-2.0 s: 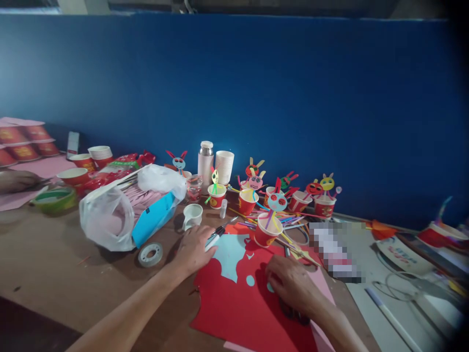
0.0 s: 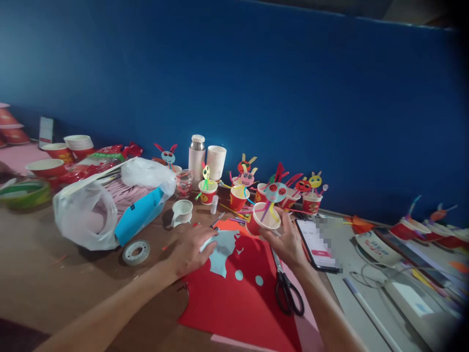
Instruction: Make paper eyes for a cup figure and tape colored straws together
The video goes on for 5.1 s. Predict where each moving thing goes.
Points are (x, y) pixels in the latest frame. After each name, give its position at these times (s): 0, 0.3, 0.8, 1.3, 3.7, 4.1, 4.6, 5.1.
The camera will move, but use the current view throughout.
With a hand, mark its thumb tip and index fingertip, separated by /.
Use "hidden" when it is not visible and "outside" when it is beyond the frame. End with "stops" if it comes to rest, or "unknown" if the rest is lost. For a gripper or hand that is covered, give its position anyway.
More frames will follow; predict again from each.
red paper cup with blue bunny figure: (267, 214) (265, 224) (261, 224) (261, 222) (270, 219) (285, 214) (264, 221) (267, 219)
light blue paper sheet with cut edges: (222, 250) (225, 247) (219, 254) (220, 233) (217, 269) stops
white marker with black cap: (207, 243) (178, 254) stops
left hand: (216, 243)/(220, 236) (225, 270)/(229, 256) (222, 281)/(224, 262) (213, 242)/(216, 247) unknown
right hand: (261, 227)/(271, 209) (262, 238)/(271, 218) (257, 237)/(267, 216) (257, 237)/(267, 217) (264, 234)/(279, 214) (276, 228)/(295, 209) (262, 234)/(274, 213) (263, 233)/(277, 212)

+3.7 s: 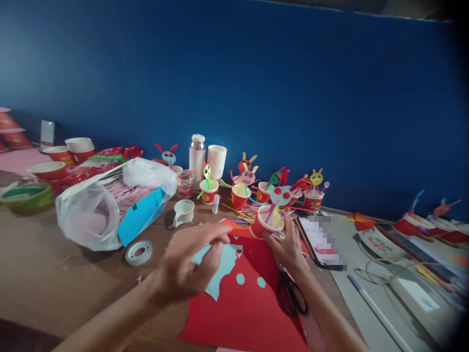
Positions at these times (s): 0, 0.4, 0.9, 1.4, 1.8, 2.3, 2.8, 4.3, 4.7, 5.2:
red paper cup with blue bunny figure: (271, 217) (286, 211) (266, 219) stops
light blue paper sheet with cut edges: (221, 267) (221, 267) (221, 267) (221, 267) (221, 267) (221, 267) (221, 267) (215, 277) (209, 274) (207, 274)
right hand: (265, 231)/(281, 212) (278, 225)/(296, 206) (263, 232)/(275, 211) (264, 231)/(278, 210) (267, 234)/(271, 222) (246, 278)/(240, 277) (242, 282)/(239, 280) (251, 258)/(243, 257) (251, 256)/(247, 260) (249, 253)/(246, 255)

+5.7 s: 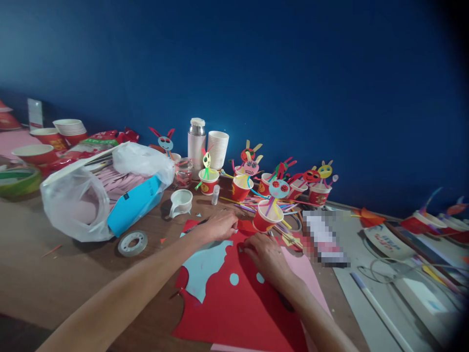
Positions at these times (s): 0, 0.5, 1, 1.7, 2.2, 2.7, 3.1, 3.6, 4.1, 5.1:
tiny light blue paper scrap: (236, 231) (236, 231) hidden hidden hidden (252, 233) (245, 234) (236, 234) hidden hidden
right hand: (249, 246)/(246, 249) (251, 244)/(249, 251) (255, 241)/(253, 247) (251, 245)/(251, 254) (255, 239)/(254, 243) (257, 235)/(258, 236) (253, 237)/(253, 232) (253, 235)/(249, 235) (242, 234)/(240, 238) (241, 231)/(239, 233)

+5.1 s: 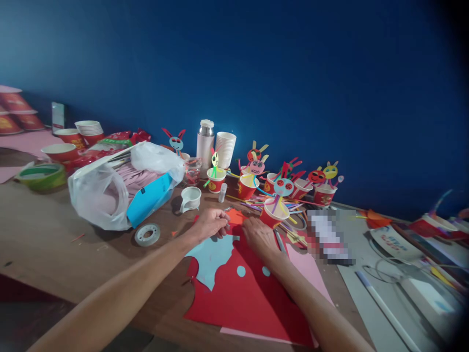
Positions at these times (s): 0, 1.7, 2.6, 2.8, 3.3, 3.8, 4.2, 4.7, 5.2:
left hand: (226, 223)/(230, 222) (229, 228)/(234, 224) (221, 210)/(224, 211) (224, 214)/(227, 214) (225, 223)/(227, 224) (227, 225)/(230, 227) (205, 202)/(207, 200) (212, 210)/(214, 207) (221, 222)/(228, 218)
right hand: (247, 227)/(246, 229) (249, 227)/(247, 230) (252, 228)/(249, 230) (252, 228)/(251, 230) (248, 226)/(248, 229) (230, 227)/(229, 228) (227, 219)/(224, 220) (226, 214)/(224, 215) (224, 220)/(221, 219)

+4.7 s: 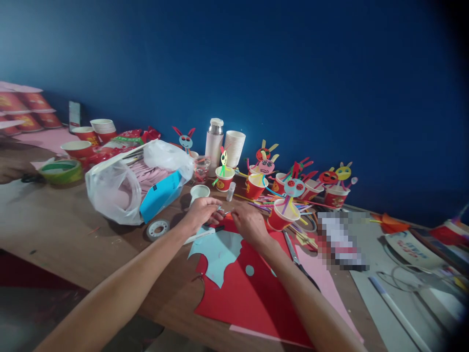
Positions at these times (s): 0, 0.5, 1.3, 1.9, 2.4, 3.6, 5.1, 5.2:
left hand: (221, 208)/(223, 205) (230, 220)/(237, 217) (208, 162)/(211, 159) (207, 157)/(205, 158) (247, 240)/(238, 242) unknown
right hand: (235, 212)/(232, 214) (233, 218)/(229, 218) (257, 244)/(252, 235) (258, 248)/(252, 236) (272, 243)/(267, 244) (257, 263)/(253, 263) (261, 259)/(257, 262) (260, 258)/(257, 261)

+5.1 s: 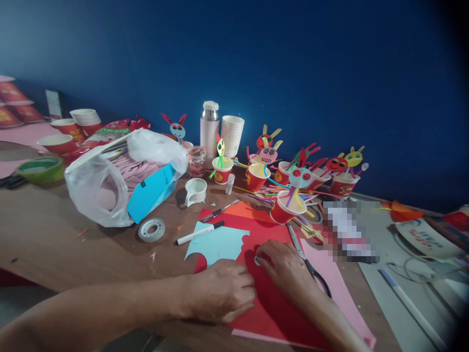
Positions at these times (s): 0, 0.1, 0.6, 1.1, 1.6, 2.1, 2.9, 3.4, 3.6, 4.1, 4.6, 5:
white marker with black cap: (199, 233) (199, 233) (199, 233) (210, 228) (211, 228) (212, 227) (214, 226) (220, 234) (230, 249) (255, 257) (267, 248) (286, 241)
left hand: (249, 307)/(242, 304) (247, 306)/(242, 304) (249, 299)/(242, 296) (216, 211)/(213, 216) (218, 218)/(214, 217) (217, 216)/(215, 215) (221, 226)/(215, 226) (231, 221)/(231, 219) (238, 224)/(238, 221) (248, 232)/(241, 230) (258, 228)/(251, 228) (262, 238)/(258, 234)
right hand: (263, 257)/(259, 260) (263, 256)/(260, 259) (256, 258)/(255, 264) (260, 261)/(251, 260) (260, 262)/(250, 259) (259, 262)/(248, 257) (258, 259)/(249, 256) (258, 259)/(248, 253) (258, 259)/(249, 254) (259, 249)/(255, 244) (265, 253)/(263, 227) (278, 241)/(270, 239)

